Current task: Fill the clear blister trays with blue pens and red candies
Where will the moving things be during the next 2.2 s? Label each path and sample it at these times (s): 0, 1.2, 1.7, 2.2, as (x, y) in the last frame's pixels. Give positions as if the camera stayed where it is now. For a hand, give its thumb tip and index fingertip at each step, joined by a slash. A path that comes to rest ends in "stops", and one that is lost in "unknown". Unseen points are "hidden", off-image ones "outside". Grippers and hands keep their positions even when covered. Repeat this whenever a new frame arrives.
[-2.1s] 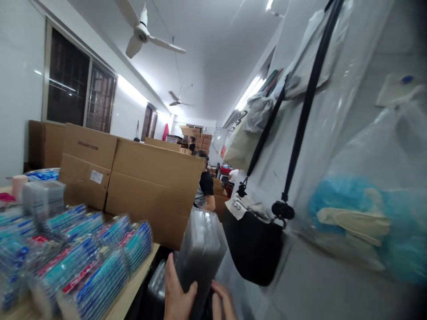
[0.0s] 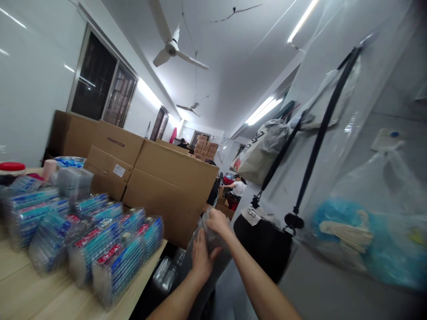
tall stack of clear blister trays: (206, 253) (208, 264) hidden hidden
small stack of clear blister trays: hidden (192, 229) outside hidden
right hand: (211, 220)/(209, 216) (187, 242)/(184, 245) unknown

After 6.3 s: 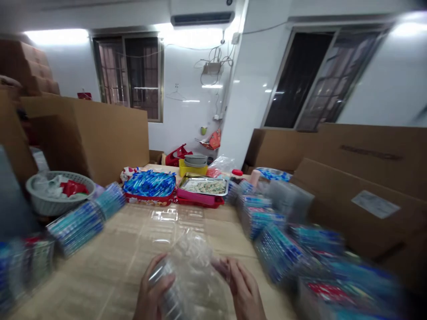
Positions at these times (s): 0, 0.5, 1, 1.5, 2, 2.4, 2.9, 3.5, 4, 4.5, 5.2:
small stack of clear blister trays: (170, 292) (172, 281) (173, 272) (182, 316) outside outside outside outside outside outside outside
clear blister tray: (195, 260) (220, 218) (222, 227) stops
clear blister tray: hidden hidden hidden hidden hidden (195, 318) (230, 249) (231, 259) stops
clear blister tray: hidden hidden hidden hidden hidden hidden hidden hidden outside (253, 311) outside
right hand: (231, 261)/(224, 266) (232, 204)/(231, 210) (199, 238)/(201, 246) outside unknown

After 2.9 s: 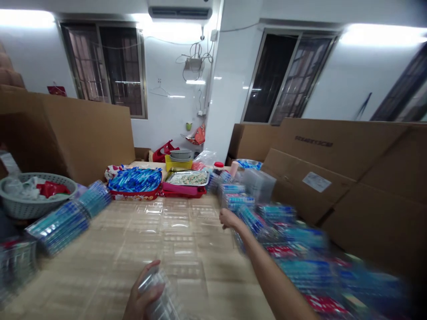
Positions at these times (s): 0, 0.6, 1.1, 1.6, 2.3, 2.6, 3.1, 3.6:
small stack of clear blister trays: (160, 296) (166, 304) outside outside outside outside outside outside
clear blister tray: hidden hidden (200, 289) (225, 272) (222, 279) stops
left hand: (159, 281)/(158, 265) (158, 267)/(152, 257) (172, 297)/(166, 269) (171, 299)/(168, 280) (168, 302)/(161, 279) outside/(167, 291) outside/(159, 294) outside/(171, 297)
right hand: (215, 213)/(217, 216) (191, 319)/outside (232, 286)/(226, 292) (243, 248)/(244, 253) outside outside (262, 317)/(259, 311) outside

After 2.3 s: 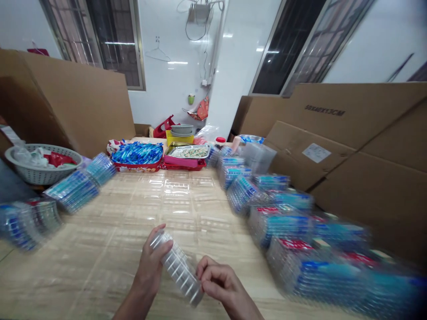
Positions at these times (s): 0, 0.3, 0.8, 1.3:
small stack of clear blister trays: (177, 269) (178, 290) (173, 272) (180, 293)
clear blister tray: hidden (209, 259) (225, 262) (229, 271)
left hand: (172, 239)/(165, 227) (174, 256)/(170, 235) (168, 252)/(164, 237) (180, 257)/(173, 238)
right hand: (203, 281)/(203, 295) (246, 266)/(236, 266) (245, 252)/(244, 250) outside

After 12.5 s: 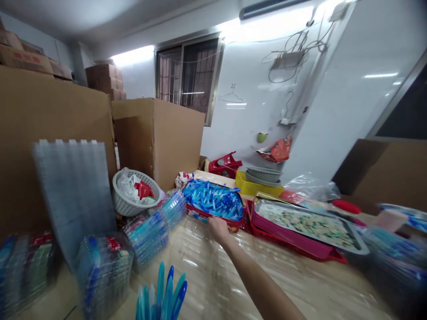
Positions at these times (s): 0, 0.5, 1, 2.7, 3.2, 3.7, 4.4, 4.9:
blue pen: hidden hidden (197, 309) (192, 240) stops
blue pen: hidden hidden hidden (176, 261) (190, 273) (191, 279) stops
right hand: (206, 225)/(208, 226) (190, 272)/(190, 283) (188, 317)/(191, 297) (182, 269)/(177, 270) (183, 290)/(181, 288) outside outside outside

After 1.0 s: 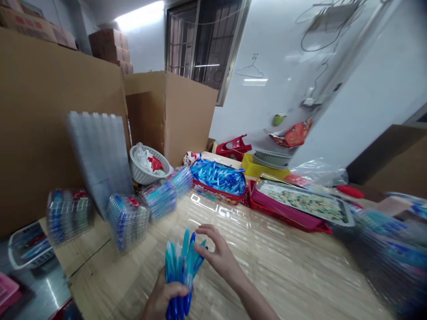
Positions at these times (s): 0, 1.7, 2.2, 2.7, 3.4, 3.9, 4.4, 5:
bunch of blue pens: (180, 276) (145, 291) (146, 312) outside outside outside outside outside
blue pen: (199, 253) (197, 208) stops
blue pen: hidden (183, 221) (195, 229) (195, 233) stops
blue pen: hidden hidden hidden (185, 271) (172, 256) stops
blue pen: hidden hidden hidden (170, 311) outside (158, 310) outside outside
left hand: (185, 289)/(185, 269) (147, 281)/(158, 269) unknown
right hand: (194, 246)/(196, 237) (188, 224)/(185, 225) (190, 236)/(188, 235) (197, 261)/(198, 261) (174, 288)/(175, 280) (156, 306)/(156, 309) outside outside

